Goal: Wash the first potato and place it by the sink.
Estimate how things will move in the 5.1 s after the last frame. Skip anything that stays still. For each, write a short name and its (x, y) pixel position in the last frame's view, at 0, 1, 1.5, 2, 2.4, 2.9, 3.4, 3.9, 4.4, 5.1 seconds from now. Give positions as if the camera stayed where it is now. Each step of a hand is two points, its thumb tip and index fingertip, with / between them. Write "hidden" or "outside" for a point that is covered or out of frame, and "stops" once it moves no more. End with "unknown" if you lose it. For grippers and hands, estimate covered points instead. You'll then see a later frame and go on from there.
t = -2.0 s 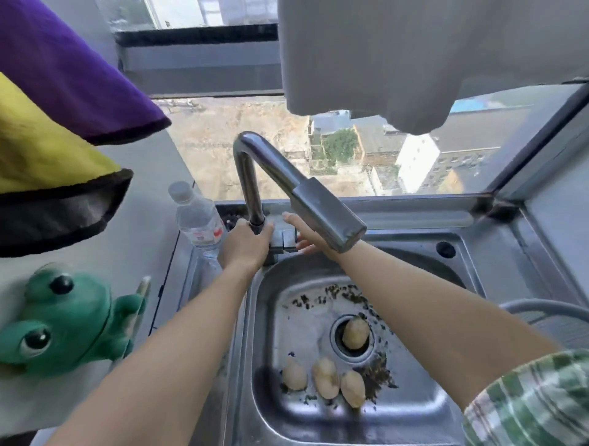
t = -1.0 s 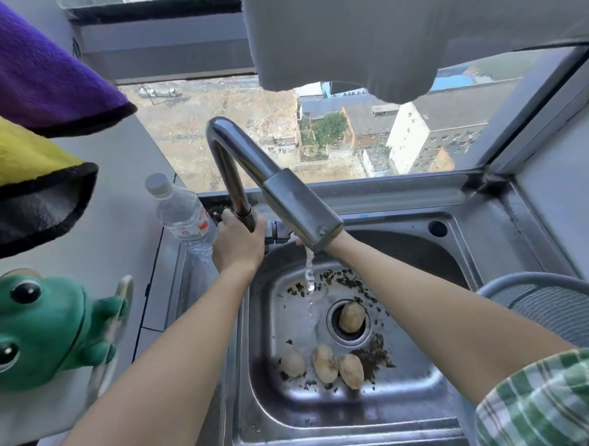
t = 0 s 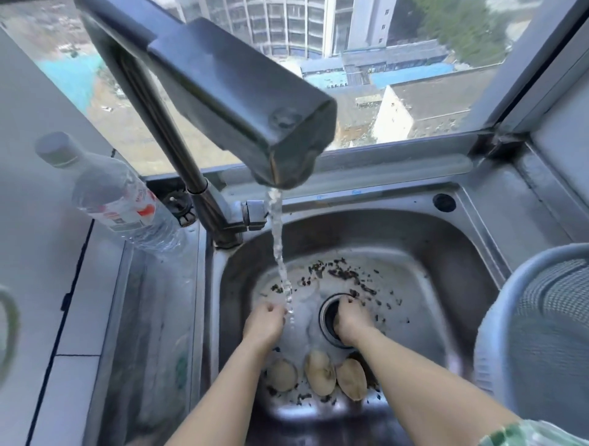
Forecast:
large yellow potato: (342, 322) (275, 318) (283, 309) (277, 316) (275, 320) (266, 327) (276, 323) (275, 320) (270, 319) (278, 314)
left hand: (281, 310)/(285, 316) (251, 288)/(282, 313) (257, 298)/(294, 326) (260, 294)/(286, 325) (262, 286)/(292, 318) (239, 310)/(272, 325) (246, 311)/(279, 328) (258, 292)/(291, 318) (251, 303)/(287, 327) (257, 297)/(284, 323)
right hand: (341, 322)/(347, 304) (268, 280)/(274, 293) (256, 293)/(263, 293) (279, 276)/(263, 284) (281, 270)/(262, 288) (261, 300)/(256, 288) (287, 278)/(266, 289) (269, 295)/(265, 282) (264, 286)/(256, 292) (279, 290)/(272, 273)

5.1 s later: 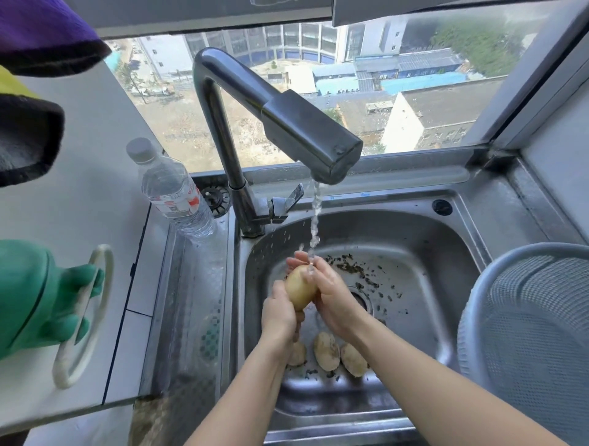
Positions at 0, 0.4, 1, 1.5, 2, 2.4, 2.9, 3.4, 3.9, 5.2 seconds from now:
large yellow potato: (300, 287) (302, 285) (303, 281) (316, 283) (317, 285) (312, 288) (305, 285) (286, 290) (296, 292) (222, 311)
left hand: (279, 278)/(301, 300) (281, 273)/(306, 299) (280, 271)/(301, 279) (306, 272)/(316, 279) (308, 278)/(321, 279) (295, 268)/(314, 293) (281, 270)/(307, 298) (269, 274)/(303, 304) (284, 273)/(306, 301) (238, 310)/(202, 308)
right hand: (298, 272)/(291, 259) (306, 258)/(295, 264) (292, 275)/(297, 267) (314, 278)/(309, 266) (314, 280)/(309, 267) (307, 275)/(306, 277) (324, 262)/(319, 286) (285, 267)/(277, 265) (289, 273)/(283, 264) (285, 281)/(271, 283)

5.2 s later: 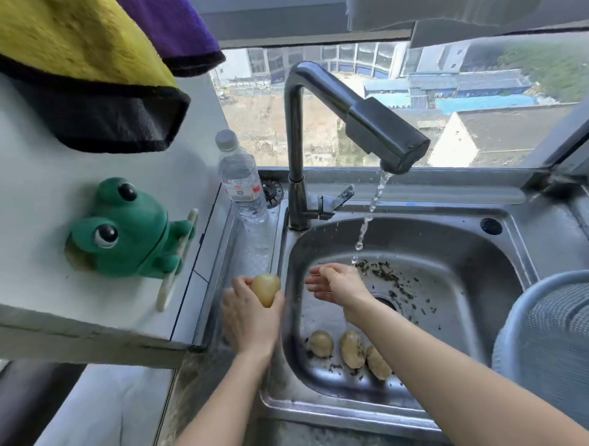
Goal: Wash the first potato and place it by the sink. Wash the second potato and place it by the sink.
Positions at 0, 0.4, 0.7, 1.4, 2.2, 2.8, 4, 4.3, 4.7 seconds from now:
large yellow potato: (265, 290) (255, 288) (251, 300) stops
long oval potato: (352, 349) (352, 349) (352, 349) (341, 295) (344, 277) stops
left hand: (281, 290)/(249, 283) (286, 297)/(274, 277) (332, 297)/(336, 299) (336, 282)/(337, 288) (320, 250)/(347, 267) (322, 256)/(348, 265) (349, 266)/(346, 264) (338, 260)/(343, 264) (338, 263)/(348, 266)
right hand: (325, 272)/(311, 273) (331, 284)/(319, 287) (342, 339)/(339, 321) (340, 280)/(343, 284) (332, 276)/(326, 273) (332, 266)/(332, 265) (354, 260)/(341, 271) (341, 263)/(331, 265) (339, 263)/(333, 266)

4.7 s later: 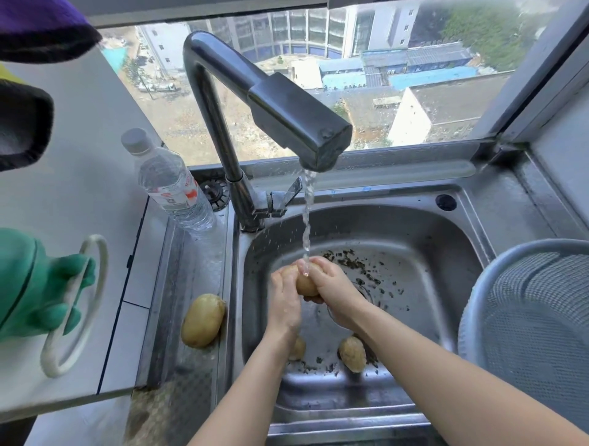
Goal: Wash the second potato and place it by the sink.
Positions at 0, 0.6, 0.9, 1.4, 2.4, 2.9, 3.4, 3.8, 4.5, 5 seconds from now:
long oval potato: (302, 280) (301, 280) (298, 286) (301, 278) (301, 280) (294, 281) (297, 275) (297, 280) (302, 277) (291, 276)
left hand: (295, 264)/(307, 266) (281, 266)/(295, 270) (280, 265)/(294, 270) (282, 261)/(294, 267) (282, 262)/(294, 278) (269, 273)/(291, 292) (266, 262)/(293, 285) (272, 262)/(295, 279) (289, 259)/(301, 276) (273, 263)/(299, 285)
right hand: (297, 264)/(292, 267) (286, 279)/(289, 270) (296, 276)/(286, 273) (288, 274)/(291, 269) (309, 248)/(298, 274) (295, 260)/(290, 267) (285, 273)/(288, 260) (288, 274)/(289, 269) (306, 250)/(293, 261) (284, 254)/(279, 255)

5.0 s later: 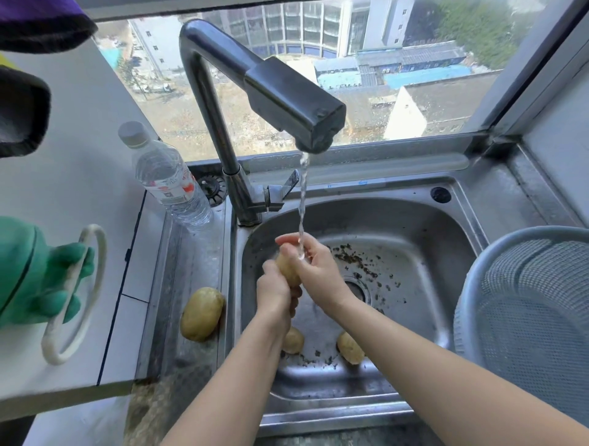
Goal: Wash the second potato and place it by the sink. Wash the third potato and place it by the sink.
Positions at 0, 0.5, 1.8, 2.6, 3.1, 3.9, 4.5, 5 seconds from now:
long oval potato: (289, 267) (295, 265) (294, 269) (291, 269) (296, 275) (247, 314) (202, 352) (199, 367)
left hand: (271, 255)/(297, 276) (274, 251)/(297, 282) (272, 253)/(302, 286) (267, 260)/(292, 273) (280, 250)/(305, 264) (262, 311)/(233, 306) (205, 356)/(174, 348) (287, 310)/(292, 312)
right hand: (282, 246)/(277, 247) (283, 242)/(282, 246) (282, 246)/(280, 247) (294, 249)/(284, 235) (294, 247)/(280, 249) (263, 295)/(249, 303) (257, 330)/(243, 335) (318, 312)/(320, 323)

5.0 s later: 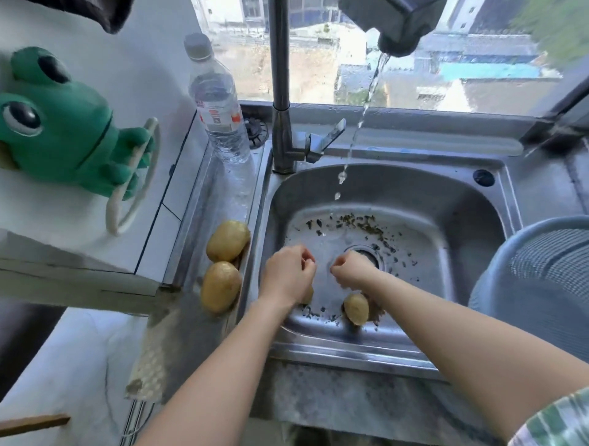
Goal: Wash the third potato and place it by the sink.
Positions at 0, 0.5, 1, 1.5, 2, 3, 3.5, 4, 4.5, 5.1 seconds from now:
small oval potato: (356, 309) (354, 311) (335, 238) (332, 226) (330, 223) (324, 228) (326, 219) (329, 215) (324, 217) (322, 214)
left hand: (309, 254)/(312, 258) (314, 249)/(319, 255) (337, 215)/(334, 224) (340, 212)/(338, 223) (319, 196)/(327, 214) (309, 211)/(333, 245) (329, 196)/(333, 224) (319, 200)/(334, 227) (315, 194)/(335, 222) (305, 200)/(321, 220)
right hand: (334, 267)/(334, 277) (351, 302)/(352, 291) (336, 216)/(325, 237) (343, 211)/(333, 225) (329, 190)/(327, 226) (316, 203)/(309, 213) (332, 190)/(317, 200) (337, 193)/(321, 200) (327, 186)/(310, 185) (327, 203)/(320, 183)

